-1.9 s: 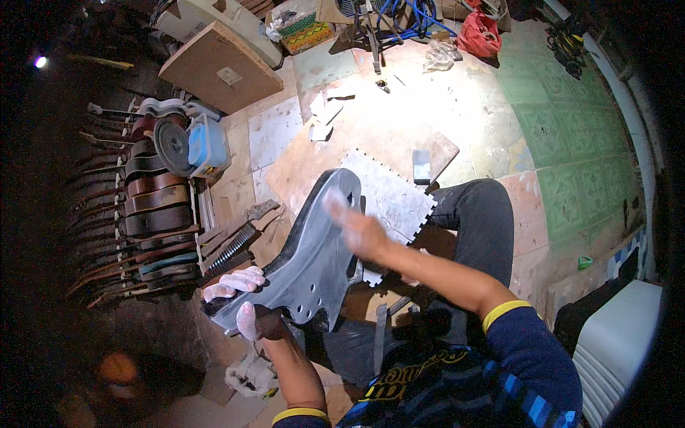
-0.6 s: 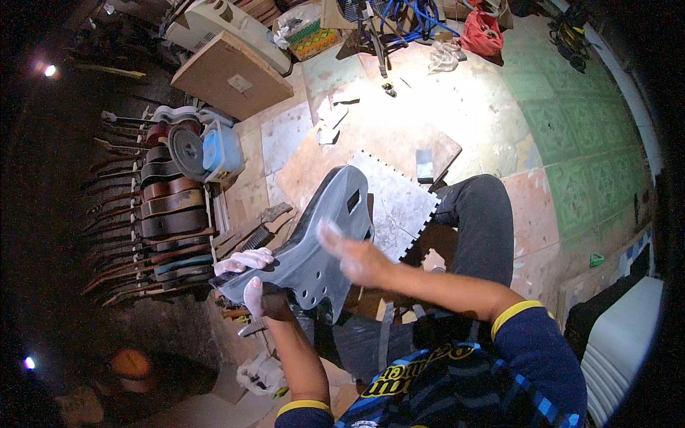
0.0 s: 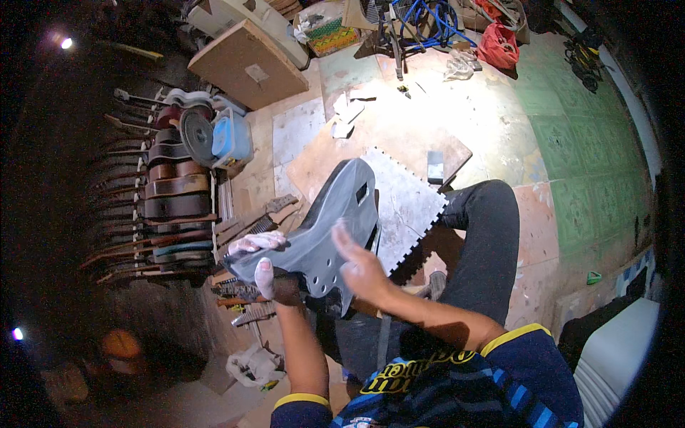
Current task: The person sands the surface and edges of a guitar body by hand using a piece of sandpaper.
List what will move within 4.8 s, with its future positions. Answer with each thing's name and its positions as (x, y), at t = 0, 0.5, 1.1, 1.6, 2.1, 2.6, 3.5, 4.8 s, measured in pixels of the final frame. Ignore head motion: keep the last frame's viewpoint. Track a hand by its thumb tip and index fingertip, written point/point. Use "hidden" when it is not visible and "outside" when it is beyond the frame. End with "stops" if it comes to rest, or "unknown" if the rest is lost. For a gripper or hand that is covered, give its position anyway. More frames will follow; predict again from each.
grey guitar body: (329, 238) (329, 241) (331, 241) (329, 245) (333, 244) (338, 244) (341, 254) (339, 246)
white piece of sandpaper: (340, 230) (299, 263) (277, 272) (290, 284) (302, 281) (282, 303) (303, 319) (330, 268)
left hand: (263, 268)/(251, 245) (242, 289)/(264, 247) (248, 314)/(263, 268) (247, 312)/(268, 274) (261, 330)/(279, 285) (271, 334)/(283, 285) (280, 341)/(290, 291) (275, 332)/(287, 288)
right hand: (352, 264)/(333, 228) (340, 299)/(308, 256) (333, 317)/(284, 273) (334, 326)/(287, 285) (341, 316)/(299, 282) (340, 337)/(285, 304) (341, 371)/(310, 338) (340, 314)/(325, 279)

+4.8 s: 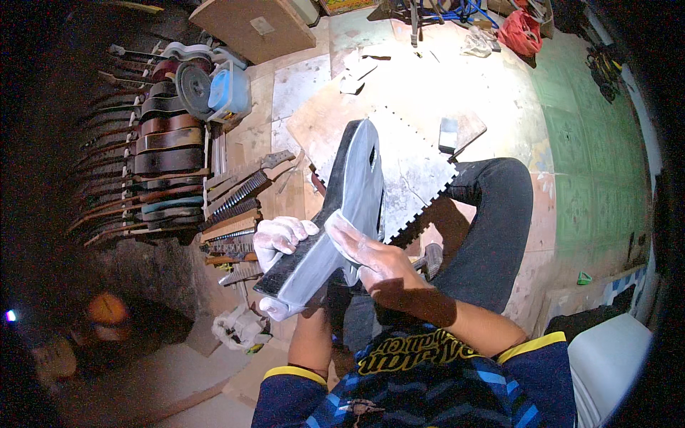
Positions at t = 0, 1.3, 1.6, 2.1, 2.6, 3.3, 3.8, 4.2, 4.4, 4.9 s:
grey guitar body: (348, 205) (338, 204) (335, 189) (341, 178) (342, 160) (354, 166) (320, 182) (299, 181) (310, 185) (357, 182)
white piece of sandpaper: (340, 231) (420, 147) (415, 148) (405, 150) stops
left hand: (270, 304)/(284, 251) (275, 261)/(246, 235) (272, 215)/(248, 192) (270, 233)/(270, 197) (277, 193)/(260, 180) (272, 205)/(270, 179) (241, 198)/(232, 176) (231, 153)/(241, 157) (248, 132)/(254, 141) (324, 123)/(315, 135)
right hand: (340, 283)/(325, 243) (419, 156)/(411, 139) (393, 160)/(403, 128) (288, 325)/(262, 198) (328, 255)/(313, 173) (325, 269)/(300, 165) (360, 123)/(359, 124) (344, 150)/(369, 150) (359, 176)/(388, 172) (406, 203)/(417, 200)

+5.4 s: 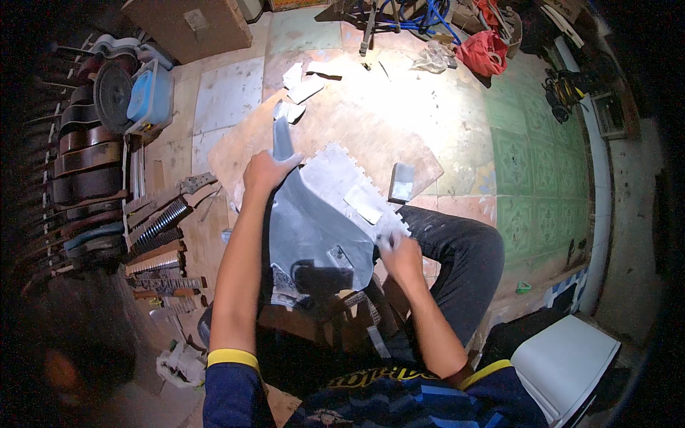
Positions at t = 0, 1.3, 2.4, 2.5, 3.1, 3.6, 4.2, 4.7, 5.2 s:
grey guitar body: (310, 230) (297, 216) stops
white piece of sandpaper: (363, 203) (350, 216) (354, 221) (343, 205) (346, 215) (340, 209) (338, 194) (351, 213) (331, 190)
left hand: (302, 159)/(271, 167) (302, 187)/(275, 163) stops
right hand: (383, 241)/(387, 237) (358, 219)/(372, 219) (365, 222)/(379, 224) (357, 210)/(368, 206) (357, 218)/(374, 217) (351, 213)/(369, 213) (348, 198)/(361, 201) (358, 213)/(371, 213) (341, 192)/(353, 189)

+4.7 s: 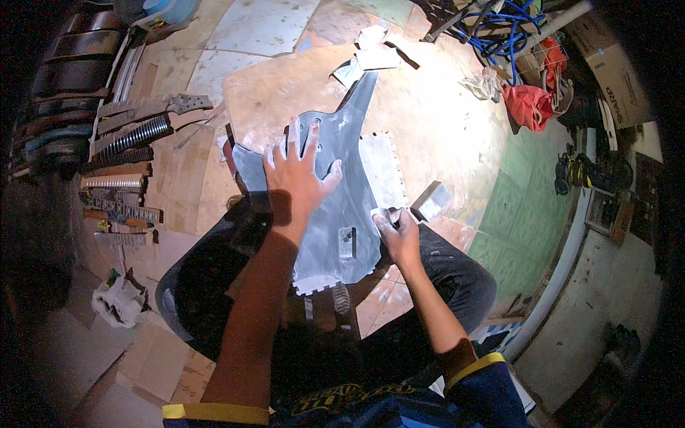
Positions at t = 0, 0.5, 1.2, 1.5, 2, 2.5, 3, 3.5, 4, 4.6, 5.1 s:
white piece of sandpaper: (380, 216) (367, 182) (370, 190) (399, 237) (429, 241) (423, 234) (419, 231) (412, 231) (412, 229) stops
left hand: (329, 165)/(313, 124) (333, 164)/(316, 122) (334, 163)/(315, 124) (328, 158)/(313, 120) (366, 254)/(376, 219) (361, 241)/(368, 202) (358, 157)/(360, 131) (323, 181)/(317, 147) (348, 251)/(353, 218) (355, 280)/(369, 240) (299, 194)/(285, 161)
right hand: (374, 211)/(386, 215) (364, 181)/(376, 182) (365, 193)/(379, 197) (394, 233)/(407, 235) (436, 229)/(431, 228) (428, 225)/(425, 227) (423, 228)/(422, 222) (416, 224)/(415, 223) stops

